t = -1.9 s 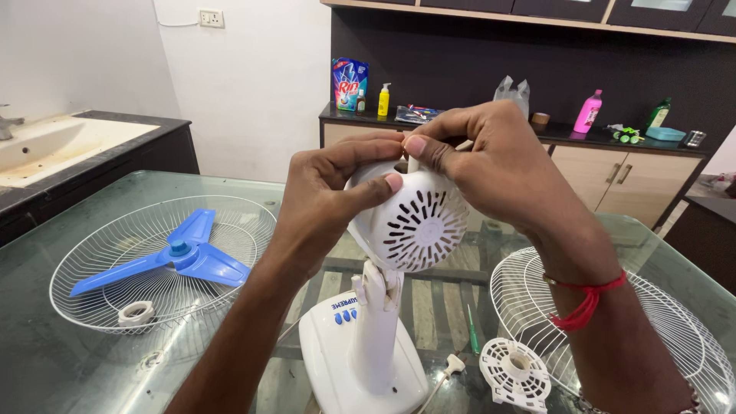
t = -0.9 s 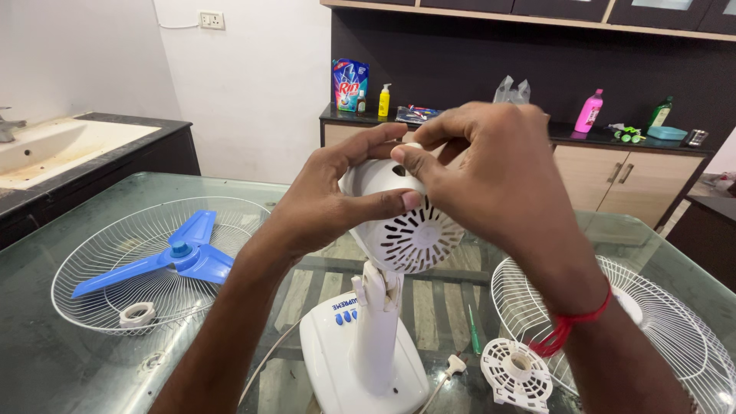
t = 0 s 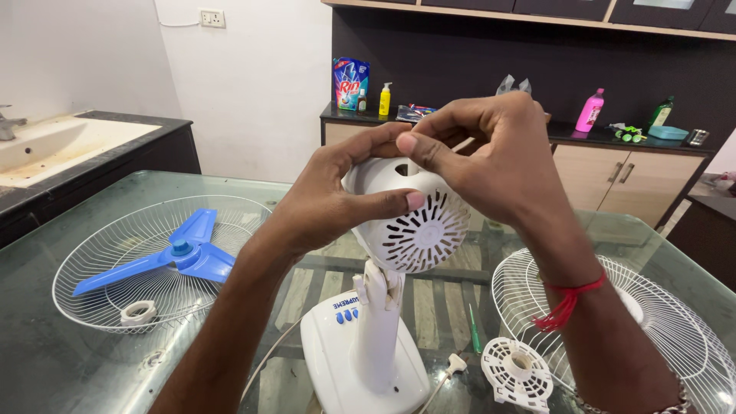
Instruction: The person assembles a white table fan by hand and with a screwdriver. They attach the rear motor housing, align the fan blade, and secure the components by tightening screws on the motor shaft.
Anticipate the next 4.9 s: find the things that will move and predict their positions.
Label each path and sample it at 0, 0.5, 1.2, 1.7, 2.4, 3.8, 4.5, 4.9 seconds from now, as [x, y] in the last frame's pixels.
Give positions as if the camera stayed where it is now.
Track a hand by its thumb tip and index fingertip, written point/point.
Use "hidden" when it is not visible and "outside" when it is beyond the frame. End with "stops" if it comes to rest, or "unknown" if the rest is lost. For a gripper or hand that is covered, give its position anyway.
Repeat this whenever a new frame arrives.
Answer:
white oscillation knob: [413, 164] [419, 169] [417, 150] [412, 164] [414, 166] [415, 161] [413, 168] [413, 168]
left hand: [417, 205]/[411, 137] [427, 215]/[417, 143] [431, 217]/[416, 137] [422, 206]/[407, 136] stops
right hand: [406, 140]/[415, 132] [398, 142]/[420, 145] [397, 151]/[418, 147] [410, 146]/[413, 143] [402, 143]/[423, 141] [410, 147]/[406, 145] [414, 152]/[411, 150] [410, 157]/[413, 151]

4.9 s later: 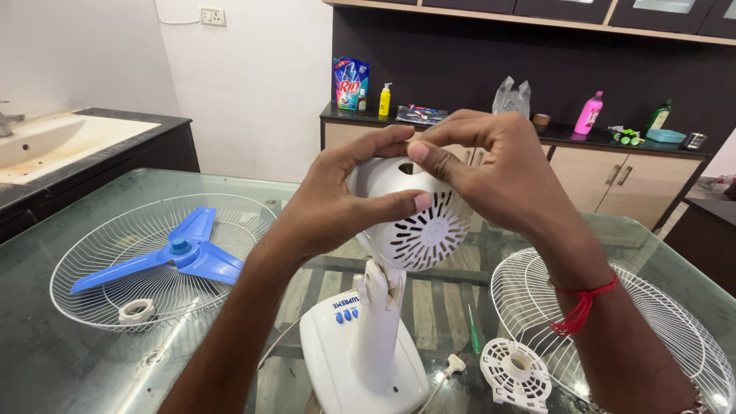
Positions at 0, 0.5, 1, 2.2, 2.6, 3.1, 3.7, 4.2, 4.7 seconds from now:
right hand: [415, 155]/[417, 149] [402, 150]/[426, 148] [418, 149]/[414, 150] [422, 136]/[413, 149] [409, 148]/[425, 143] [420, 149]/[415, 141] [436, 158]/[427, 133] [459, 230]/[438, 154] [450, 226]/[443, 156]

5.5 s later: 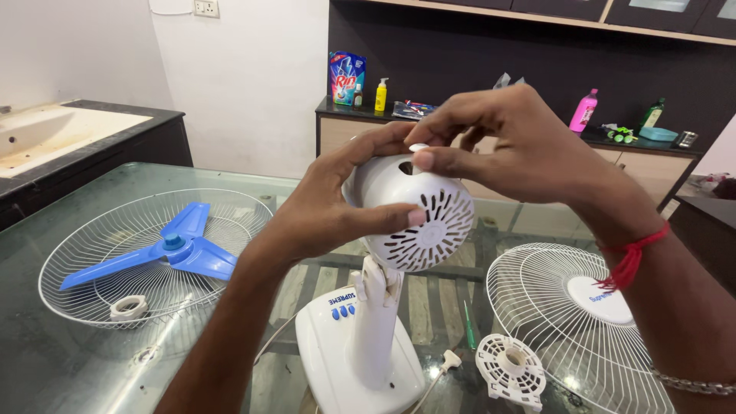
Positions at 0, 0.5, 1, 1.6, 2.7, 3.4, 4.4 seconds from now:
left hand: [417, 223]/[405, 130] [417, 232]/[406, 134] [417, 229]/[407, 135] [418, 233]/[405, 137] [387, 231]/[374, 181] [351, 291]/[378, 265] [361, 322]/[389, 280]
right hand: [424, 165]/[418, 143] [411, 156]/[410, 148] [413, 159]/[413, 148] [419, 163]/[408, 146] [474, 202]/[480, 202] [385, 307]/[412, 268] [345, 315]/[381, 269]

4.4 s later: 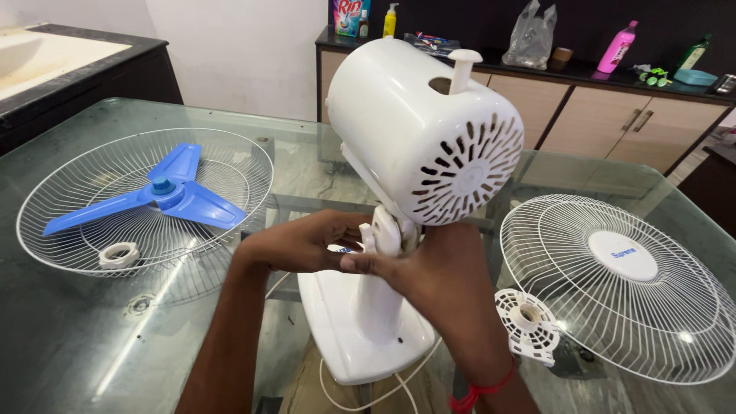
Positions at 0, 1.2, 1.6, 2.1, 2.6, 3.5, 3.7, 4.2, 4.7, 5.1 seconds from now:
white table fan body: [389, 228] [401, 197] [403, 195] [401, 194] [403, 186] [398, 192] [394, 196] [368, 181] [376, 191] [376, 191]
left hand: [364, 271]/[395, 226] [405, 226]/[388, 199] [398, 237]/[398, 197] [403, 249]/[393, 220] [418, 236]/[378, 199] [386, 222]/[404, 207] [387, 230]/[395, 201] [374, 221]/[354, 203] [337, 217]/[333, 198] [295, 161]/[289, 155]
right hand: [348, 267]/[388, 215] [412, 214]/[425, 162] [387, 220]/[424, 182] [392, 196]/[426, 161] [413, 192]/[428, 152] [415, 181]/[417, 177] [415, 184]/[414, 171] [391, 166]/[383, 171] [438, 237]/[443, 208] [517, 319]/[520, 270]

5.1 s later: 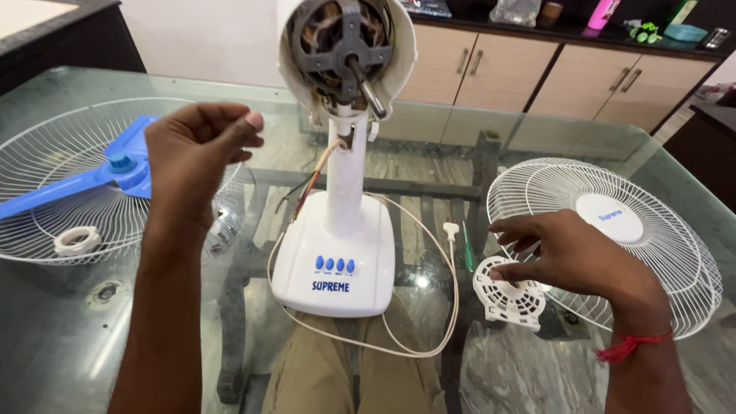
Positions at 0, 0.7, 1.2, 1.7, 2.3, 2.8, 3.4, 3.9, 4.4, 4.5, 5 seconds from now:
white table fan body: [347, 144] [347, 144] [347, 144] [347, 144] [342, 145] [342, 146] [339, 148] [340, 122] stops
round white slotted motor cover: [509, 291] [510, 293] [508, 298] [473, 248] [446, 220] [456, 206] [537, 49] [486, 40] hidden [469, 37] [448, 53]
left hand: [254, 118]/[248, 113] [252, 110]/[242, 110] [250, 111]/[241, 111] [281, 146]/[279, 132] [359, 198]/[336, 133] [359, 191]/[338, 137] [356, 205]/[340, 162] [279, 129]/[273, 104] [414, 214]/[402, 169] [431, 223]/[416, 167] [430, 235]/[400, 170]
right hand: [491, 274]/[494, 227] [509, 326]/[487, 252] [500, 330]/[493, 271] [481, 302]/[454, 194] [475, 292]/[491, 202] [477, 287]/[506, 206] [531, 203]/[608, 87] [483, 216]/[557, 84] [415, 222]/[551, 34] [408, 235]/[532, 46] [370, 251]/[502, 39]

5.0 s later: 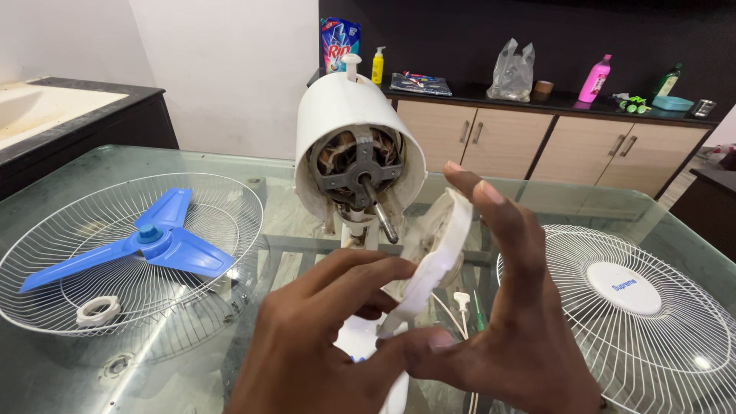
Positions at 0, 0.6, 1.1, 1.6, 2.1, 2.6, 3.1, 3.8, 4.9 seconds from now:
round white slotted motor cover: [431, 259] [427, 249] [384, 221] [382, 216] [365, 187] [365, 183] [362, 183] [366, 202] [363, 174]
left hand: [438, 337]/[408, 272] [369, 278]/[365, 227] [320, 261]/[318, 216] [332, 257]/[325, 218] [312, 215]/[292, 171] [317, 217]/[296, 171] [321, 210]/[300, 165] [317, 223]/[295, 185] [315, 211]/[285, 179]
right hand: [380, 348]/[488, 187] [427, 329]/[483, 174] [411, 292]/[468, 182] [409, 280]/[456, 171] [393, 256]/[440, 168] [400, 232]/[440, 162] [420, 212]/[428, 157] [421, 201]/[422, 183] [421, 181]/[427, 162]

